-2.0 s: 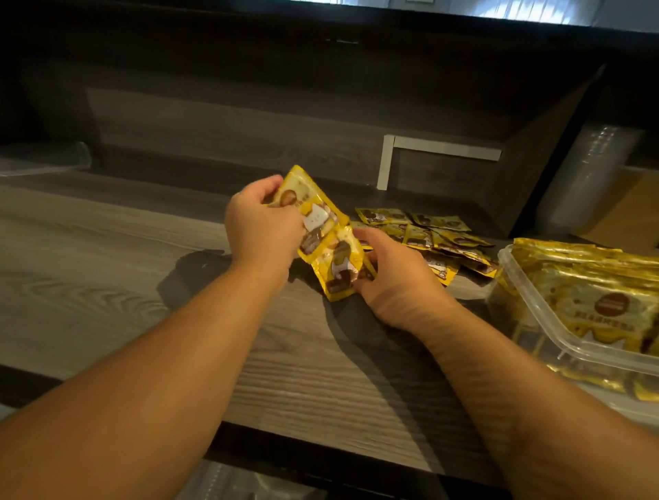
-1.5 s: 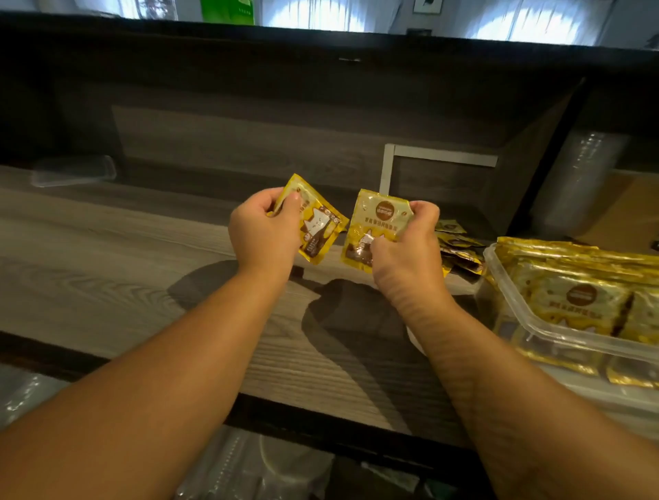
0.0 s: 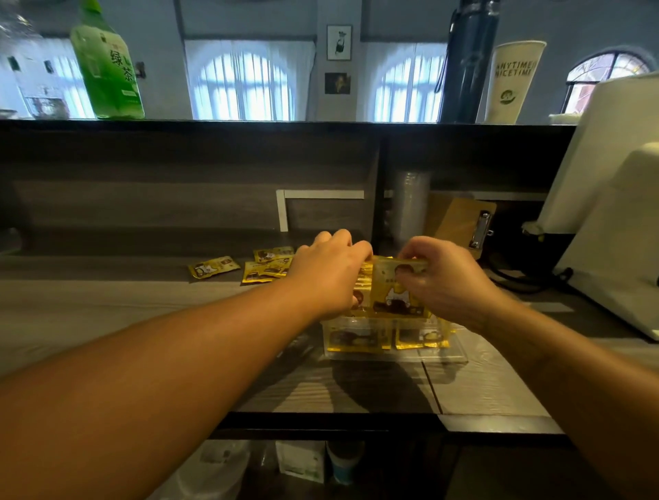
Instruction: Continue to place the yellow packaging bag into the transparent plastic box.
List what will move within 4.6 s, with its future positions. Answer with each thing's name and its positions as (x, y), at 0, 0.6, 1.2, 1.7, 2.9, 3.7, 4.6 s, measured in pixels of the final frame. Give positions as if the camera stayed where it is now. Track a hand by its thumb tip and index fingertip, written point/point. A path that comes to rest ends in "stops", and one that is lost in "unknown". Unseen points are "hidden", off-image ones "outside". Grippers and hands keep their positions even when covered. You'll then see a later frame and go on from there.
yellow snack packet: (356, 301) (351, 323) (348, 319) stops
yellow snack packet: (398, 288) (393, 323) stops
yellow snack packet: (261, 273) (261, 273) (261, 273) (261, 273) (200, 307) (193, 323) (341, 251)
yellow snack packet: hidden hidden hidden hidden (255, 269) (235, 298) (412, 223)
left hand: (360, 298)/(371, 250) (353, 323)/(373, 250) (357, 317)/(372, 239) (265, 293)/(263, 268) (225, 314)/(223, 284) (206, 297)/(205, 287) (343, 229)/(345, 221)
right hand: (392, 270)/(391, 262) (386, 317)/(372, 257) (380, 320)/(365, 249) (290, 268)/(286, 242) (265, 294)/(256, 282) (244, 298)/(235, 280) (411, 217)/(426, 189)

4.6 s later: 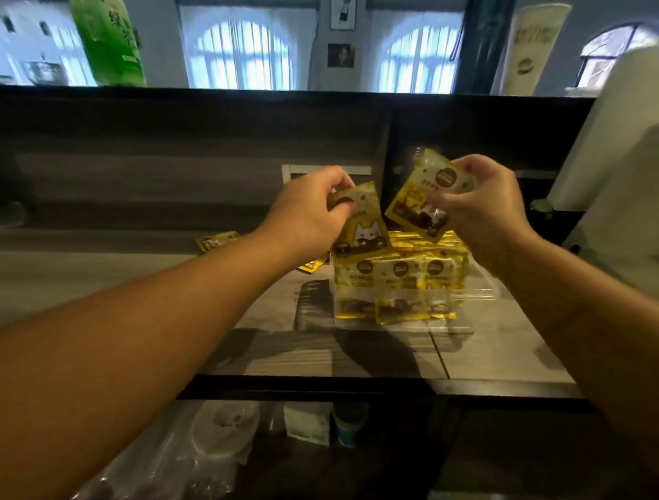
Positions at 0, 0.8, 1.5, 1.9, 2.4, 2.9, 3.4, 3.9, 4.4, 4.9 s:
yellow snack packet: (358, 220) (379, 286) (375, 294) (372, 287) (368, 293) stops
yellow snack packet: (427, 194) (449, 260) (439, 298) (435, 288) stops
yellow snack packet: (217, 241) (217, 241) (217, 241) (217, 241) (217, 241) (236, 247) (226, 265) (210, 258) (210, 258) (252, 229)
yellow snack packet: hidden hidden hidden hidden hidden (291, 241) (292, 241) (293, 242) (294, 243) (276, 229)
left hand: (357, 200)/(360, 191) (386, 267)/(378, 255) (371, 314)/(394, 222) (377, 305)/(397, 223) (286, 226)/(282, 214) (232, 251)/(234, 242) (221, 266)/(214, 228) (209, 251)/(205, 222) (214, 254)/(196, 220) (259, 219)/(248, 198)
right hand: (426, 189)/(441, 160) (444, 250)/(443, 232) (433, 292)/(395, 223) (419, 285)/(400, 228) (339, 229)/(343, 214) (301, 233)/(283, 229) (288, 253)/(286, 253) (288, 253)/(290, 249) (287, 230)/(276, 219) (255, 194)/(263, 201)

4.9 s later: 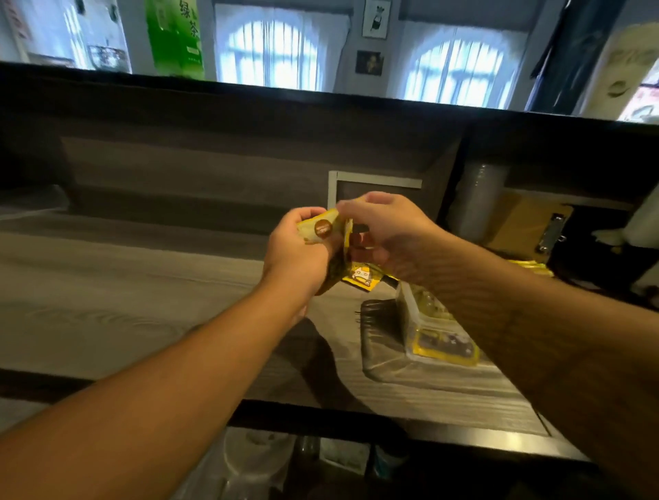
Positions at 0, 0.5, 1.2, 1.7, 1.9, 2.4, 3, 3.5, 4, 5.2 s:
yellow snack packet: (324, 242) (445, 244) (487, 316) (489, 329) (483, 327) (480, 324) (480, 333) stops
yellow snack packet: (355, 245) (511, 244) (572, 295) (546, 337) (535, 335) (528, 335) stops
yellow snack packet: (364, 276) hidden hidden hidden hidden hidden (362, 274) (347, 286) (332, 245) (416, 219)
yellow snack packet: hidden hidden hidden hidden hidden hidden hidden (386, 255) (390, 266) (496, 199)
left hand: (335, 232)/(328, 208) (462, 222)/(467, 219) (503, 300)/(488, 291) (501, 329)/(512, 264) (480, 346)/(496, 248) (477, 341)/(495, 248) (363, 289)/(360, 266) (340, 281)/(342, 254) (328, 241)/(324, 228) (412, 215)/(413, 177)
right hand: (335, 204)/(339, 212) (509, 212)/(510, 208) (567, 271)/(565, 258) (536, 312)/(532, 266) (528, 322)/(496, 247) (514, 322)/(486, 256) (416, 231)/(418, 234) (383, 233)/(381, 238) (389, 258)/(386, 257) (501, 183)/(503, 178)

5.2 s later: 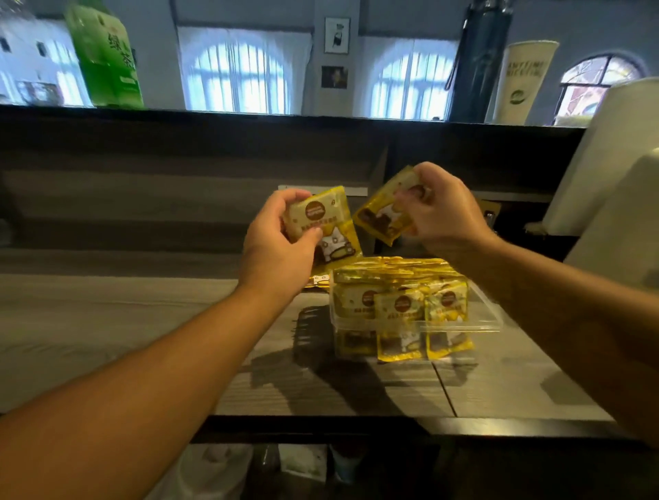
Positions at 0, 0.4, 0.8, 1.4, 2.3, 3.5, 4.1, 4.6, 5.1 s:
yellow snack packet: (323, 229) (396, 280) (377, 323) stops
yellow snack packet: (391, 205) (465, 244) (463, 277) (437, 327) (431, 320) hidden hidden (433, 328) (433, 328)
yellow snack packet: hidden hidden hidden hidden hidden (292, 317) (283, 320) (295, 261) (386, 261)
yellow snack packet: hidden hidden hidden hidden hidden (333, 282) (316, 248) (357, 216) (453, 267)
left hand: (319, 225)/(310, 191) (393, 270)/(384, 262) (384, 310)/(367, 289) (372, 340)/(396, 252) (378, 337)/(391, 249) (298, 287)/(290, 288) (289, 276)/(289, 271) (276, 241)/(285, 241) (367, 252)/(388, 225)
right hand: (397, 190)/(398, 185) (477, 237)/(470, 227) (473, 264)/(462, 249) (437, 316)/(395, 251) (424, 314)/(398, 256) (338, 282)/(334, 264) (314, 252)/(309, 242) (359, 211)/(355, 203) (464, 264)/(466, 229)

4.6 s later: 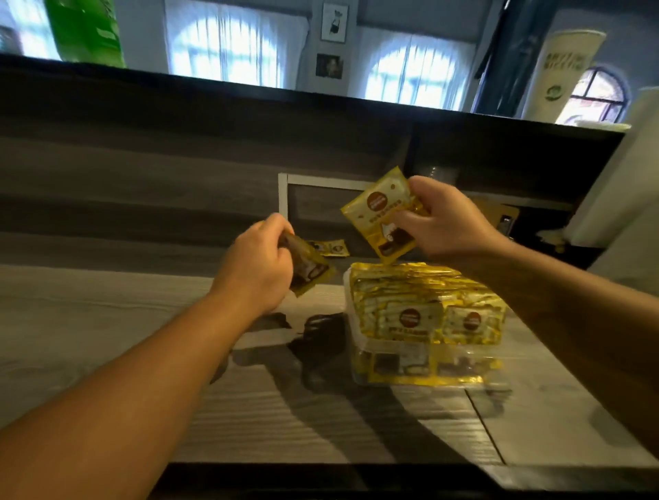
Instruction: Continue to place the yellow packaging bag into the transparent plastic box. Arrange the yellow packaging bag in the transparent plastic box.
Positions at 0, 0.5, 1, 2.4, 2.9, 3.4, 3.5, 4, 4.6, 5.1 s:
yellow snack packet: (306, 263) (428, 272) (458, 301) (403, 342) stops
yellow snack packet: (386, 214) (502, 283) (508, 298) (459, 346) stops
yellow snack packet: (274, 248) (274, 248) (274, 248) hidden (275, 253) (255, 284) (245, 283) (210, 258) (200, 269) (334, 240)
yellow snack packet: (328, 247) (328, 247) (328, 247) (328, 247) (328, 247) (320, 249) (322, 250) (316, 281) (291, 261) (423, 220)
left hand: (287, 238)/(297, 240) (410, 262)/(440, 230) (460, 291)/(490, 264) (325, 251)/(338, 238) (282, 264)/(270, 269) (245, 283)/(253, 246) (242, 280)/(235, 250) (207, 252)/(196, 247) (201, 260)/(178, 239) (329, 228)/(322, 213)
right hand: (390, 209)/(387, 199) (519, 281)/(527, 239) (526, 291)/(539, 261) (460, 300)/(447, 266) (313, 238)/(325, 236) (304, 243)/(284, 239) (301, 251)/(288, 247) (293, 286)/(269, 268) (277, 268)/(272, 232) (423, 240)/(417, 201)

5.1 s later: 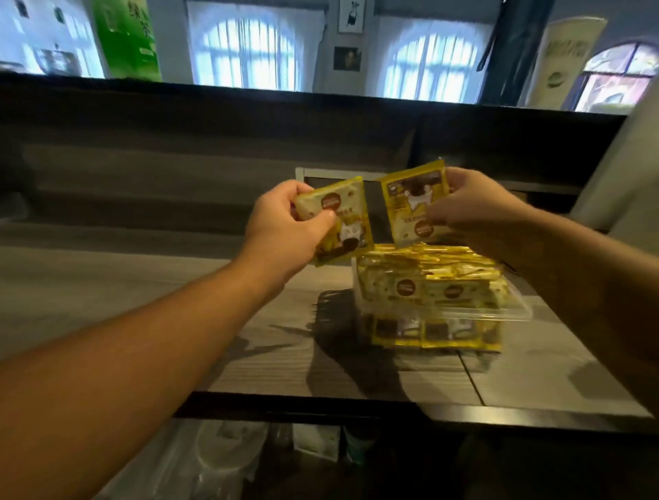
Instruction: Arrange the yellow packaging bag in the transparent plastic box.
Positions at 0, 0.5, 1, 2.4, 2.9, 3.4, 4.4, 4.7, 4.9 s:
yellow snack packet: (337, 220) (414, 303) (413, 312) (312, 304) (305, 301) (309, 299) (304, 308) (298, 319) (312, 314)
yellow snack packet: (417, 203) (510, 224) (490, 271) (367, 304) (370, 304) (368, 303) (367, 310) (364, 315) (367, 317)
transparent plastic box: (432, 304) (432, 304) (432, 304) (342, 297) (331, 301) stops
left hand: (332, 210)/(326, 197) (429, 284)/(434, 261) (428, 288)/(431, 274) (321, 294)/(305, 248) (303, 308)/(323, 224) (311, 306)/(331, 226) (339, 274)/(334, 223) (336, 295)/(336, 278) (314, 339)/(328, 312)
right hand: (414, 219)/(409, 186) (525, 216)/(532, 191) (494, 254)/(480, 239) (364, 291)/(375, 249) (360, 310)/(326, 228) (349, 301)/(328, 224) (342, 290)/(325, 232) (335, 295)/(338, 291) (347, 331)/(346, 326)

